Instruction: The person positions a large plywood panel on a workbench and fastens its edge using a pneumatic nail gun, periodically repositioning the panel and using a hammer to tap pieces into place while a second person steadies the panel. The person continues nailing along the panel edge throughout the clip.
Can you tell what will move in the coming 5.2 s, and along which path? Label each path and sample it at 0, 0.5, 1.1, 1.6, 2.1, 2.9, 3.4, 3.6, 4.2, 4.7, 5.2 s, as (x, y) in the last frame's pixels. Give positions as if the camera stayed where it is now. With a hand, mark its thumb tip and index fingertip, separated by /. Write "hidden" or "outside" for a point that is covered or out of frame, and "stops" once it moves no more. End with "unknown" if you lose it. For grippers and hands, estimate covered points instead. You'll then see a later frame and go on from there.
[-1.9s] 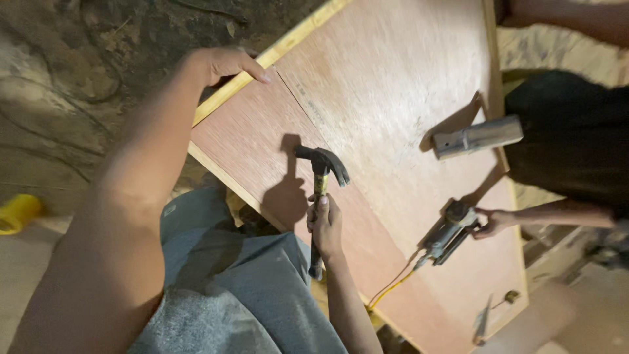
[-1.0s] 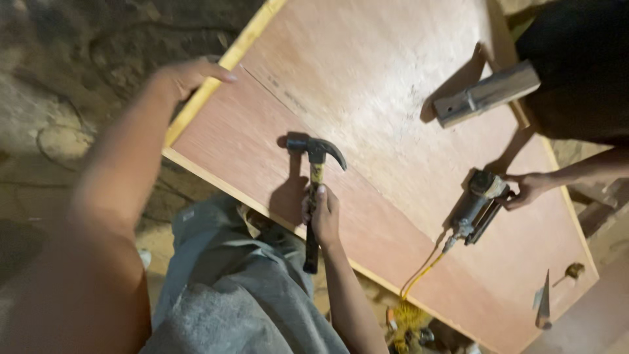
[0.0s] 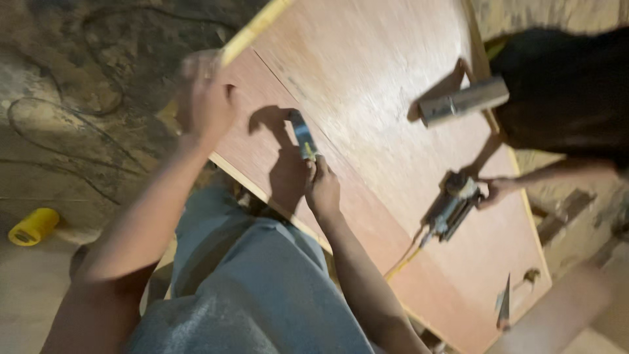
claw hammer with yellow and black handle: (309, 150) (319, 169) (313, 149) (320, 133) (305, 122) (305, 159) (306, 158) (319, 138) (294, 116) (298, 109) (295, 110)
left hand: (243, 92)/(226, 60) (276, 122)/(269, 89) (263, 102)/(261, 78) (261, 75)/(229, 58) (258, 70)/(231, 48) (250, 71)/(249, 54) (244, 69)/(248, 64) (249, 71)/(252, 67) (254, 66)/(257, 62) (259, 64)/(256, 63) (258, 62)/(255, 59)
right hand: (310, 162)/(311, 159) (320, 180)/(319, 172) (312, 163)/(310, 164) (322, 144)/(315, 152) (312, 136)/(311, 141) (306, 174)/(300, 185) (307, 171)/(301, 181) (322, 163)/(311, 174) (300, 135)/(299, 147) (301, 126)/(300, 141) (297, 129)/(298, 143)

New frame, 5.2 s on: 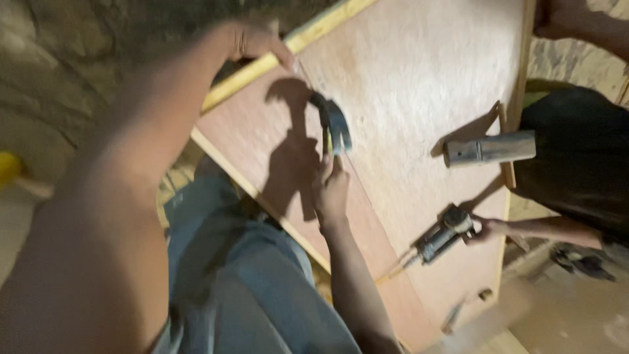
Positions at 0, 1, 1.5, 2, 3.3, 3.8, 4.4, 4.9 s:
claw hammer with yellow and black handle: (330, 141) (390, 154) (413, 144) stops
pneumatic nail gun: (443, 233) (443, 233) (443, 233) (443, 233) (447, 233) (405, 257) (328, 146) (321, 119)
left hand: (296, 70)/(289, 61) (200, 122)/(175, 83) (184, 125)/(169, 90) (192, 123)/(177, 95) (308, 147)/(309, 111) (310, 138)/(306, 100) (233, 131)/(229, 118) (238, 140)/(228, 132)
right hand: (325, 155)/(319, 164) (382, 162)/(384, 168) (321, 158)/(337, 145) (296, 159)/(313, 142) (435, 216)/(457, 223) (389, 266)/(388, 264) (317, 163)/(314, 140) (317, 133)/(310, 114)

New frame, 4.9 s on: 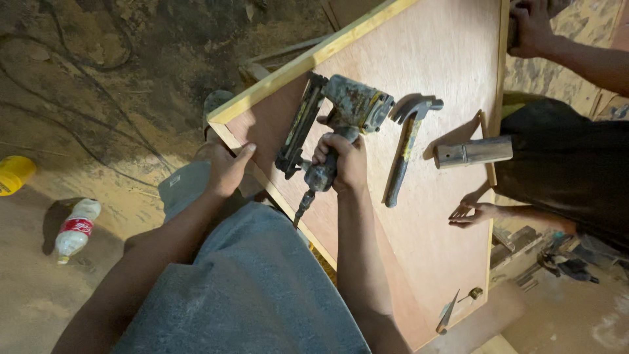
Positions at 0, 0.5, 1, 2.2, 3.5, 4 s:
pneumatic nail gun: (331, 125) (321, 133) (314, 139) (283, 178) (309, 200) (304, 225)
left hand: (253, 144)/(244, 137) (252, 148)/(228, 134) (278, 162)/(266, 139) (252, 188)/(245, 175) (279, 183)/(275, 164) (274, 199)/(275, 182)
right hand: (327, 137)/(321, 121) (317, 147)/(311, 130) (310, 152)/(304, 138) (272, 192)/(270, 175) (303, 201)/(303, 198) (295, 222)/(292, 223)

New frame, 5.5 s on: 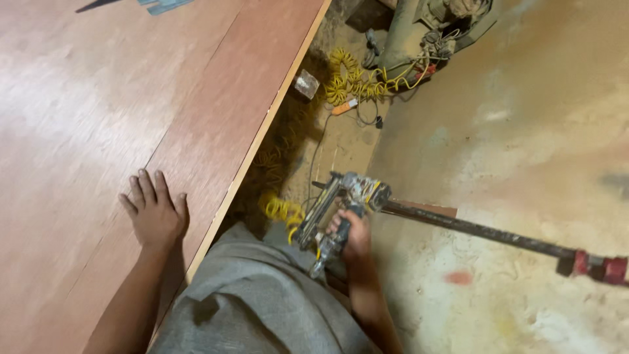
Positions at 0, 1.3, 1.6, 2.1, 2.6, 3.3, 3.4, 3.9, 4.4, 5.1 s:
pneumatic nail gun: (339, 208) outside outside outside (286, 11) (273, 36) (271, 39) (263, 59) (281, 70) (294, 80)
left hand: (185, 195)/(160, 172) (279, 6)/(273, 6) (277, 12)/(271, 8) (270, 28)/(264, 23) (263, 42)/(256, 36) (250, 61)/(245, 55) (248, 65)/(243, 60) (246, 86)/(233, 76) (268, 104)/(253, 99) (232, 83)/(235, 82)
right hand: (342, 211)/(338, 205) outside outside outside (284, 6)/(279, 7) (272, 35)/(269, 36) (270, 38)/(266, 40) (264, 60)/(256, 60) (287, 67)/(276, 66) (306, 74)/(293, 71)

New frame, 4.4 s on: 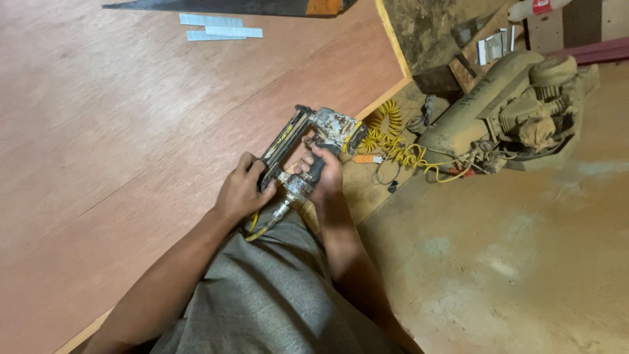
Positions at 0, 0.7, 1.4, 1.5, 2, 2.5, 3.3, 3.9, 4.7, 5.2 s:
pneumatic nail gun: (308, 150) (316, 167) (341, 91) (340, 90) (333, 94) (298, 119) (285, 138) (256, 157) (230, 176) (213, 189)
left hand: (275, 183)/(263, 169) (248, 145)/(254, 141) (307, 98)/(307, 92) (306, 97)/(306, 90) (300, 103)/(297, 93) (264, 129)/(261, 116) (248, 147)/(245, 133) (219, 170)/(219, 155) (192, 190)/(194, 174) (176, 205)/(176, 187)
right hand: (316, 149)/(306, 139) (331, 168)/(320, 156) (340, 89)/(329, 83) (339, 87)/(329, 82) (332, 94)/(323, 90) (294, 117)/(289, 116) (282, 138)/(275, 134) (254, 159)/(247, 155) (227, 176)/(222, 174) (210, 190)/(204, 185)

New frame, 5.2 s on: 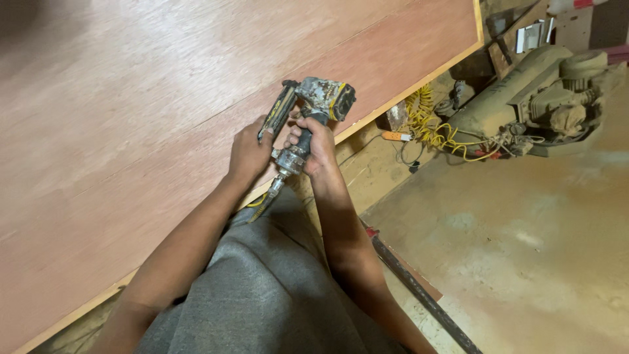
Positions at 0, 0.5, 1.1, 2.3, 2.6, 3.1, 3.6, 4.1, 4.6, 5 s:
pneumatic nail gun: (304, 120) (287, 128) (278, 136) (309, 161) (355, 152) (356, 149) (362, 145) (364, 161) (345, 189) (343, 200)
strip of silver brad nails: hidden hidden hidden hidden hidden outside (349, 62) (346, 136) (326, 151) (326, 160)
left hand: (269, 131)/(268, 115) (252, 141)/(250, 125) (242, 149)/(239, 132) (258, 189)/(241, 179) (278, 172)/(266, 166) outside (341, 68)/(343, 68) (331, 144)/(329, 136) (320, 156)/(304, 160) (319, 153)/(312, 161)
right hand: (301, 121)/(294, 116) (283, 129)/(277, 126) (274, 135)/(270, 133) (320, 162)/(312, 150) (365, 158)/(357, 142) (364, 157)/(353, 142) (369, 155)/(357, 138) (367, 177)/(355, 152) (349, 208)/(337, 179) (349, 218)/(337, 186)

